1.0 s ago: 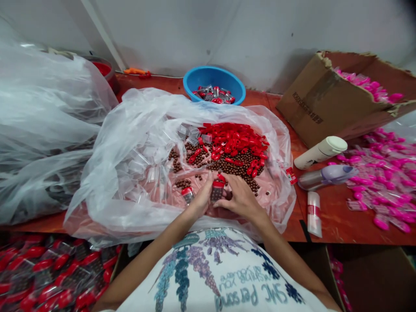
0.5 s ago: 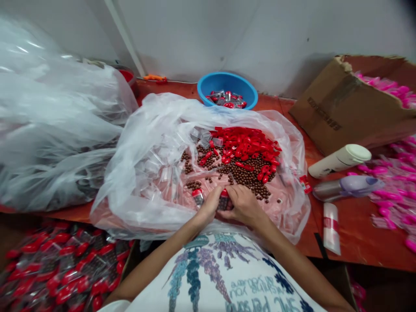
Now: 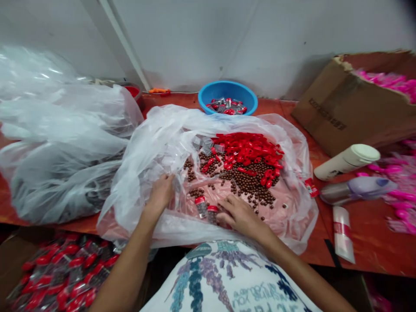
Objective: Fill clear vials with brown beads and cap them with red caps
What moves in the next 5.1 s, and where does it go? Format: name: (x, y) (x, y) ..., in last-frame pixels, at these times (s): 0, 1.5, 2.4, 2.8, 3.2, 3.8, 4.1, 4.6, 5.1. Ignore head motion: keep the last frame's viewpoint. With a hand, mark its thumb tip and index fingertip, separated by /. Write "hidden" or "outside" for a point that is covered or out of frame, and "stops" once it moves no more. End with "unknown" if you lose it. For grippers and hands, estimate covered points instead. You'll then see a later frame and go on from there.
clear plastic vial: hidden (248, 185) (257, 184) (245, 184) (240, 186) (244, 188) (246, 190) (245, 192) (232, 201)
red vial cap: hidden (259, 173) (271, 179) (266, 179) (258, 181) (258, 179) (253, 181) (248, 183) (235, 190)
left hand: (170, 184)/(175, 177) (251, 187)/(251, 185) (256, 185)/(256, 179) (242, 189)/(243, 182) (238, 191)/(238, 181) (242, 195)/(242, 185) (244, 197)/(244, 187) (241, 197)/(241, 188) (234, 185)/(241, 184)
right hand: (219, 216)/(218, 206) (263, 180)/(261, 174) (276, 181)/(275, 175) (264, 183)/(264, 174) (257, 184)/(257, 180) (263, 182)/(261, 177) (257, 185)/(253, 178) (243, 206)/(247, 180) (244, 199)/(244, 185)

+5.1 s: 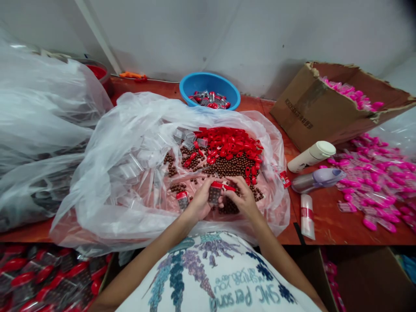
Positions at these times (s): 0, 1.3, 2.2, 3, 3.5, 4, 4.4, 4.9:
red vial cap: (217, 185) (211, 188) (199, 192) stops
clear plastic vial: hidden hidden (159, 158) (228, 173) (242, 178) (221, 188) (228, 197) (236, 176)
left hand: (216, 179)/(223, 178) (212, 179)/(218, 180) (163, 164)/(161, 154) (227, 173)/(226, 168) (240, 179)/(238, 173) (222, 188)/(231, 182) (227, 194)/(229, 187) (237, 174)/(235, 173)
right hand: (225, 192)/(225, 179) (208, 205)/(210, 184) (204, 201)/(199, 193) (258, 179)/(253, 170) (254, 179)/(251, 169) stops

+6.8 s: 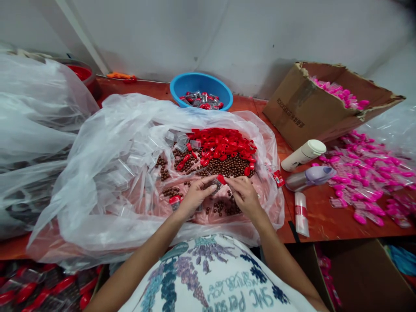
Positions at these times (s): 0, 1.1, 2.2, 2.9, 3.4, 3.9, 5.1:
clear bead vial with red cap: (175, 203) (175, 203) (175, 203) (186, 208) (182, 192) hidden hidden
clear plastic vial: hidden hidden hidden (183, 212) (178, 195) hidden hidden
red vial cap: (191, 198) (191, 198) hidden (192, 200) (183, 182) hidden hidden
clear plastic vial: (216, 185) (207, 196) (200, 203) (204, 207) (183, 201) hidden hidden
red vial cap: (222, 179) (210, 186) (204, 191) (199, 198) (183, 187) hidden hidden
left hand: (219, 188)/(219, 176) (208, 180)/(217, 175) (192, 185)/(202, 185) (198, 214)/(190, 189) (192, 193)/(192, 183) (187, 73)/(185, 81) (187, 175)/(189, 167)
right hand: (233, 188)/(223, 178) (221, 194)/(223, 179) (200, 212)/(200, 187) (197, 221)/(194, 190) (192, 213)/(201, 177) (205, 201)/(210, 179) (231, 167)/(226, 158)

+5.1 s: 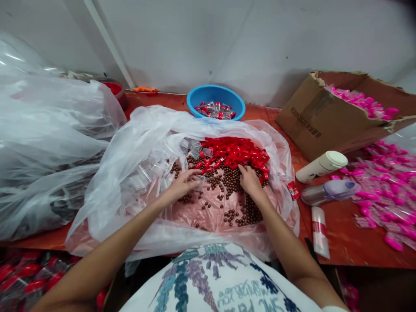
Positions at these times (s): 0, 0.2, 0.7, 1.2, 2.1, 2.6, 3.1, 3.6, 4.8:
clear plastic vial: (199, 179) (205, 189) (213, 192) (218, 194) (226, 197) (226, 199) (219, 194) (217, 196) (222, 200)
red vial cap: hidden hidden hidden hidden hidden hidden (241, 174) (236, 181) (221, 191)
left hand: (201, 182)/(202, 174) (209, 191)/(210, 187) (213, 192)/(216, 183) unknown
right hand: (243, 175)/(238, 165) (234, 183)/(227, 173) (243, 194)/(235, 186) (254, 187)/(249, 178) (236, 199)/(232, 190) (239, 195)/(238, 187) (240, 178)/(240, 172) (237, 186)/(235, 177) (223, 204)/(222, 190)

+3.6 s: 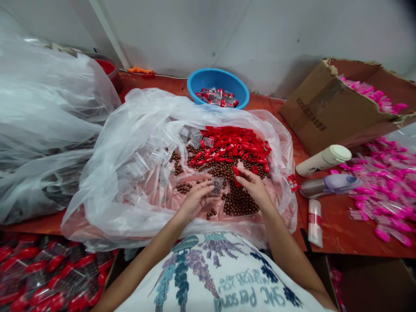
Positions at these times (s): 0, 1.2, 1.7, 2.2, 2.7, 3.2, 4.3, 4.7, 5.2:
clear plastic vial: (216, 186) (222, 192) (223, 197) (217, 192) (220, 196) (213, 204) (223, 208) (223, 210) (207, 207)
red vial cap: (236, 172) (221, 183) (216, 184) (219, 184) (219, 185) (214, 193) (224, 197) (224, 200) (203, 197)
left hand: (215, 188)/(217, 182) (224, 196)/(227, 190) (221, 196)/(224, 189) (218, 194)/(220, 187) (218, 195)/(220, 186) (208, 181)/(223, 189) (215, 186)/(220, 187) (215, 190)/(217, 201) (160, 168)/(154, 156)
right hand: (237, 177)/(235, 168) (223, 194)/(222, 181) (219, 202)/(219, 180) (236, 182)/(232, 180) (221, 201)/(221, 182) (218, 210)/(216, 186) (212, 216)/(216, 186) (212, 216)/(213, 192) (201, 233)/(201, 198)

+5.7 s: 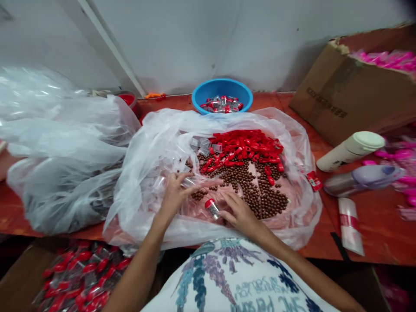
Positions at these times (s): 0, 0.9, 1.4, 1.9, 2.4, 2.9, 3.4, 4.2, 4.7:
clear plastic vial: (189, 182) (228, 189) (228, 187) (228, 187) (228, 187) (228, 187) hidden hidden hidden
clear plastic vial: hidden (287, 191) (261, 178) (261, 191) (253, 196) (244, 189) (233, 187) (226, 182) (215, 178)
clear plastic vial: hidden hidden (237, 215) (244, 202) (242, 195) (235, 196) (231, 196) (225, 189) (216, 185)
left hand: (198, 185)/(193, 175) (218, 193)/(220, 189) (239, 213)/(237, 214) (246, 199)/(245, 198) (244, 196)/(245, 192) (234, 198)/(236, 191) (233, 200)/(234, 192) (224, 194)/(226, 187) (216, 191)/(215, 180)
right hand: (221, 213)/(218, 193) (286, 193)/(287, 181) (263, 181)/(261, 169) (261, 193)/(257, 184) (257, 199)/(251, 190) (246, 196)/(242, 183) (236, 194)/(231, 179) (238, 180)/(231, 170) (230, 171)/(227, 168)

